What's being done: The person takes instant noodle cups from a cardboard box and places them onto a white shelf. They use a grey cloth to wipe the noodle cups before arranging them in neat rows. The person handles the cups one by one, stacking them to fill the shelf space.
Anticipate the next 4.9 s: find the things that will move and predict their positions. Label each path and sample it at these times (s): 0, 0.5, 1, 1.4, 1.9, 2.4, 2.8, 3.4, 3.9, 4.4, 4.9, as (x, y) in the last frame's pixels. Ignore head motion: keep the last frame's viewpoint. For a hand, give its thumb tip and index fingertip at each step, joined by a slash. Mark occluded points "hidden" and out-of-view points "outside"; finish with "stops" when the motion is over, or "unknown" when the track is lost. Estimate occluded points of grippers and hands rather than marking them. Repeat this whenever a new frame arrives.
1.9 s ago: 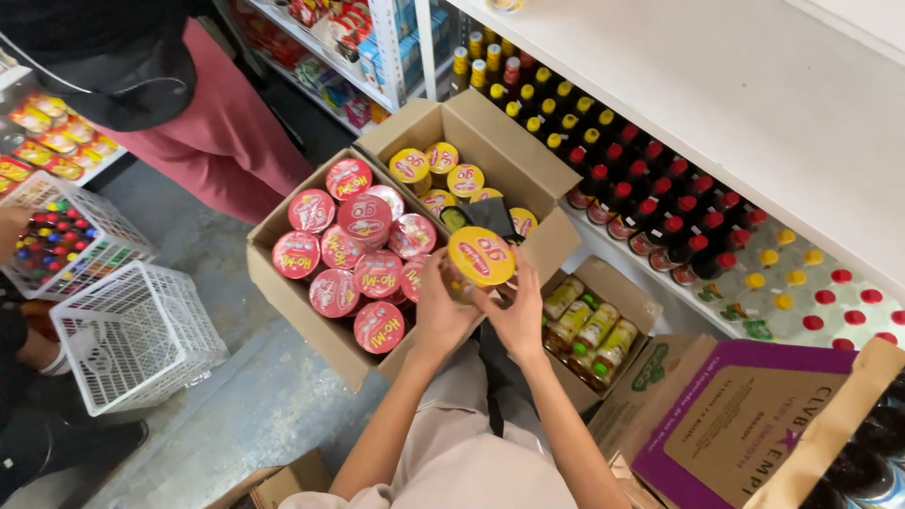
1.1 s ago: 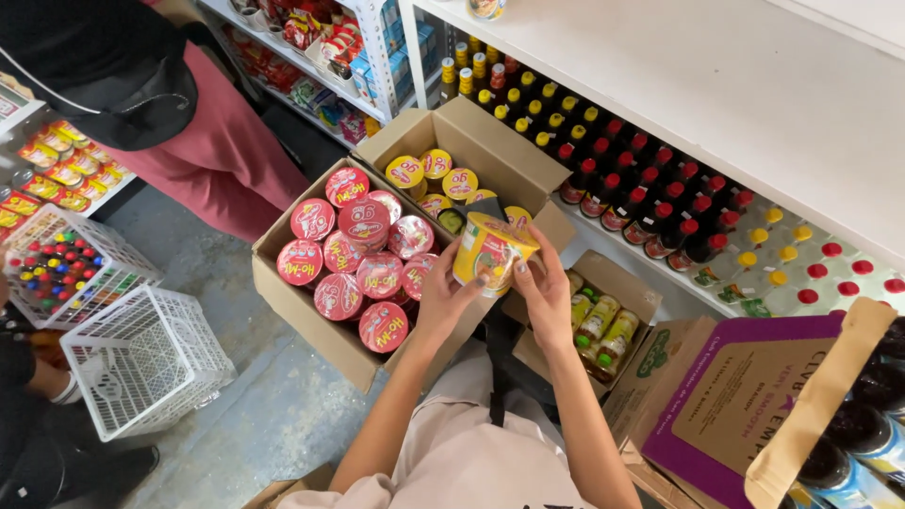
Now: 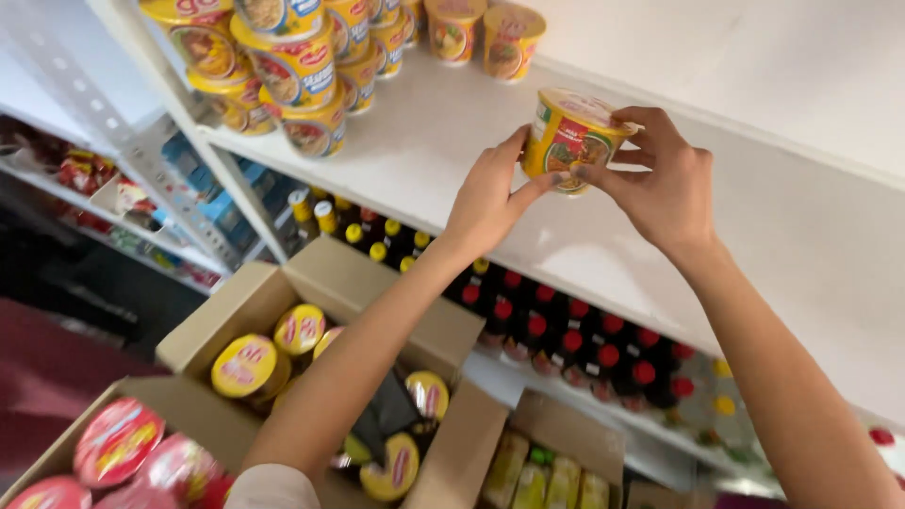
yellow instant noodle cup: (574, 141) (573, 58) (566, 60) (561, 52) (559, 55) (557, 71) stops
yellow instant noodle cup: (249, 368) (249, 368) (249, 368) (249, 368) (249, 368) (249, 368) (249, 368) (249, 368) (249, 368) (276, 371) (347, 366)
grey cloth with yellow underside: (379, 418) (379, 418) (379, 418) (379, 418) (379, 418) (379, 418) (379, 418) (379, 418) (382, 405) (378, 413) (418, 378)
left hand: (559, 180)/(531, 129) (561, 100)/(529, 69) (541, 121)/(532, 81) (543, 122)/(534, 97) (545, 130)/(540, 80) (540, 127)/(534, 104) (478, 174)/(497, 155) (360, 387)/(357, 371) (326, 427)/(321, 410) (261, 380)/(267, 336) (338, 385)/(321, 321)
right hand: (582, 171)/(621, 113) (578, 82)/(601, 40) (571, 85)/(591, 53) (565, 84)/(595, 38) (558, 105)/(604, 34) (550, 144)/(592, 67) (515, 242)/(536, 189) (381, 446)/(376, 416) (359, 460)/(353, 418) (372, 446)/(369, 413) (431, 406)/(425, 365)

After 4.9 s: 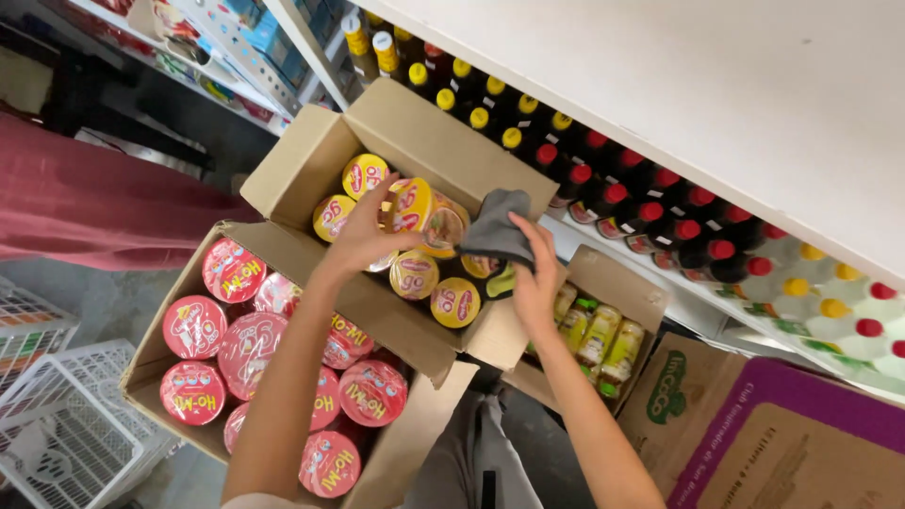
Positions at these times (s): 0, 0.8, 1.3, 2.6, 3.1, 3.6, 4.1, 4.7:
yellow instant noodle cup: (424, 219) outside outside outside outside outside outside outside
grey cloth with yellow underside: (499, 233) (585, 375) (649, 405) (696, 464) (597, 435) (611, 381) (564, 404) (535, 357)
left hand: (423, 238)/(396, 172) (578, 464)/(528, 350) outside/(659, 436) outside/(636, 477) outside/(564, 454) outside/(572, 435) (534, 413)/(546, 373) (529, 432)/(504, 352)
right hand: (517, 261)/(513, 220) (566, 455)/(638, 358) (693, 413)/(616, 366) outside/(755, 481) (663, 459)/(616, 436) outside/(694, 430) outside/(592, 501) (553, 464)/(544, 389)

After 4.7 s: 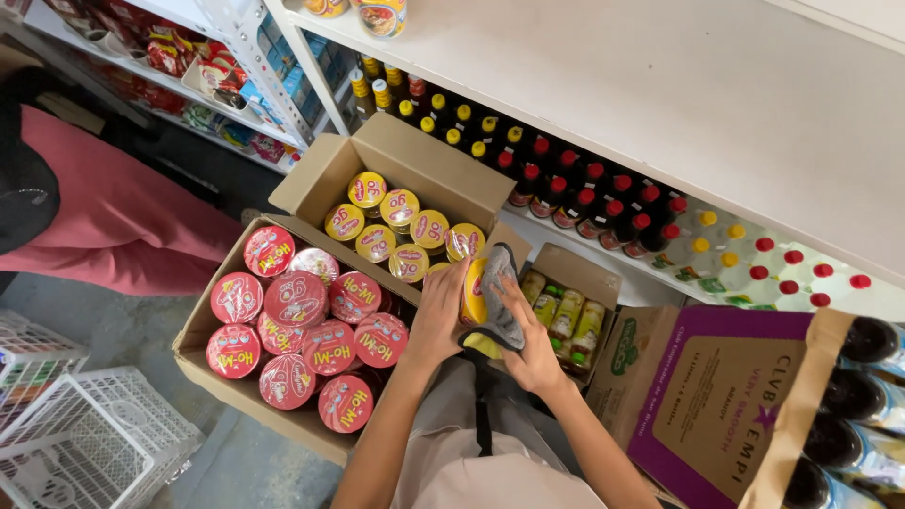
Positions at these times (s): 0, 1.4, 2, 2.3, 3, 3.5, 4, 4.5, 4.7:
yellow instant noodle cup: (478, 290) (494, 269) (531, 309) (538, 290) (587, 9) outside outside outside outside
grey cloth with yellow underside: (496, 301) (431, 264) stops
left hand: (486, 327)/(465, 258) (441, 301)/(451, 253) (518, 314)/(502, 272) (513, 291)/(511, 263) (556, 76)/(532, 44) outside outside outside outside
right hand: (503, 347)/(493, 289) (480, 305)/(529, 248) (520, 339)/(562, 251) (536, 313)/(564, 233) (572, 89)/(606, 22) outside outside outside outside

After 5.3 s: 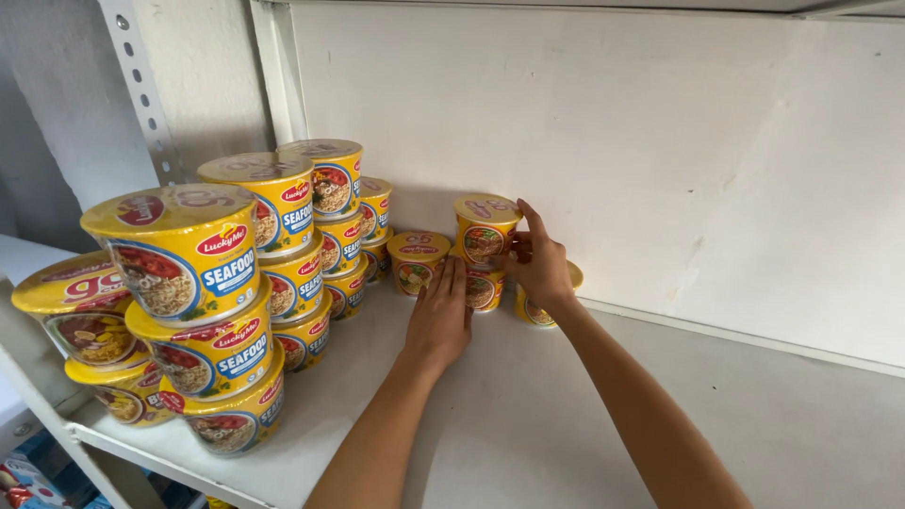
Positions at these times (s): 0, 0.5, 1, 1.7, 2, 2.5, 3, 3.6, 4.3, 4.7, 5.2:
left hand: (465, 305)/(457, 259) (477, 307)/(465, 256) (473, 305)/(454, 261) (423, 416)/(422, 408) outside outside outside outside outside outside outside
right hand: (494, 262)/(521, 201) (506, 262)/(527, 197) (498, 272)/(534, 195) (485, 444)/(514, 347) outside outside outside outside outside outside outside

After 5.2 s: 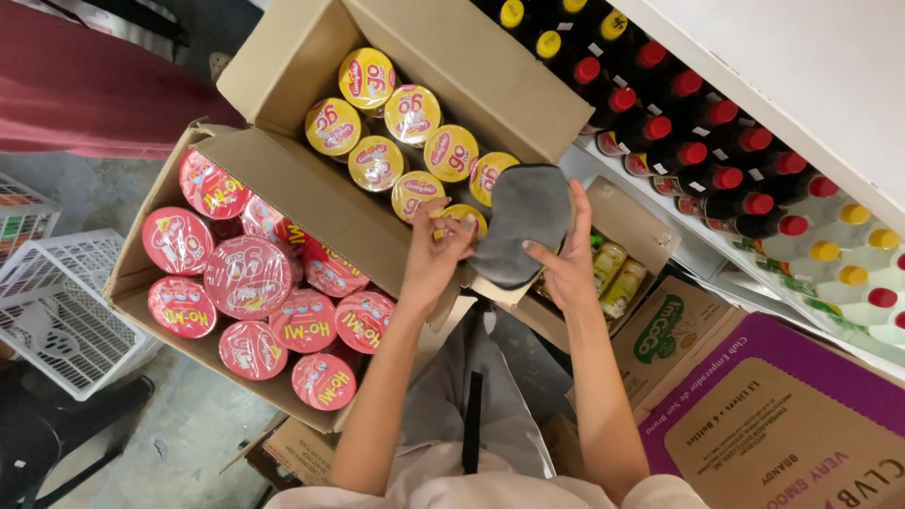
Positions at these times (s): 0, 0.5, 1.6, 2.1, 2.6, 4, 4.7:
yellow instant noodle cup: (451, 153) (451, 153) (462, 152) (451, 138) (476, 200) (607, 508) outside
grey cloth with yellow underside: (522, 223) (494, 215) (561, 212) (558, 218) (561, 246) (583, 479) outside
left hand: (468, 222)/(452, 202) (486, 263)/(484, 203) (461, 161)/(466, 118) (458, 175)/(443, 107) (474, 222)/(452, 147) outside/(593, 451) outside/(644, 497)
right hand: (524, 246)/(573, 181) (507, 263)/(527, 190) (572, 213)/(587, 201) (571, 221)/(582, 214) (563, 255)/(618, 206) (653, 429)/(598, 393) outside/(706, 453)

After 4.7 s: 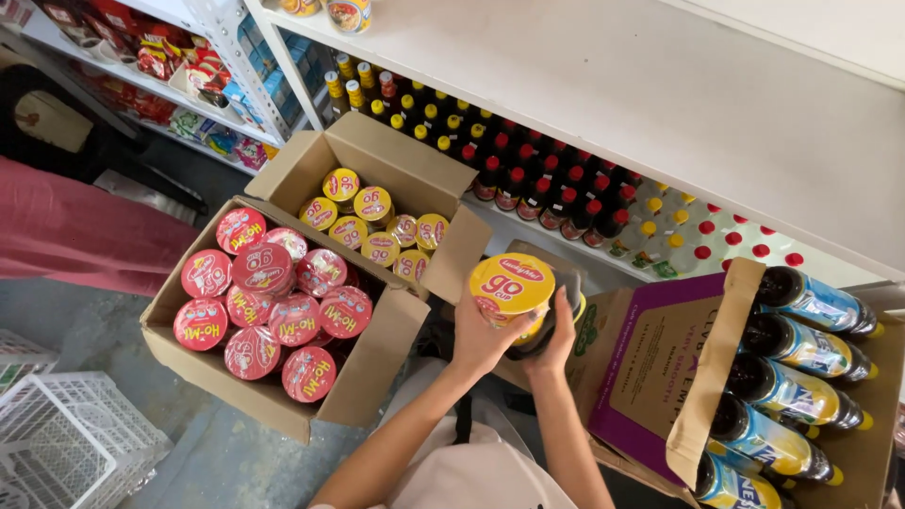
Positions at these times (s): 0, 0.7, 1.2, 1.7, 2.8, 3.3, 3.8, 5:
yellow instant noodle cup: (511, 291) (509, 275) (493, 321) (474, 291) (382, 263) (401, 244) (437, 247) (459, 170)
grey cloth with yellow underside: (554, 308) (524, 340) (545, 306) (468, 315) (436, 249) (436, 229) hidden hidden
left hand: (534, 309)/(503, 269) (532, 305)/(478, 242) (509, 355)/(488, 286) (471, 318)/(458, 267) (391, 262)/(370, 255) (396, 250)/(381, 236) (414, 267)/(393, 241) (452, 194)/(439, 179)
right hand: (562, 292)/(549, 270) (552, 298)/(526, 292) (558, 282)/(576, 282) (453, 339)/(461, 288) (427, 305)/(414, 254) (400, 284)/(420, 212) (433, 281)/(446, 241) (462, 203)/(474, 137)

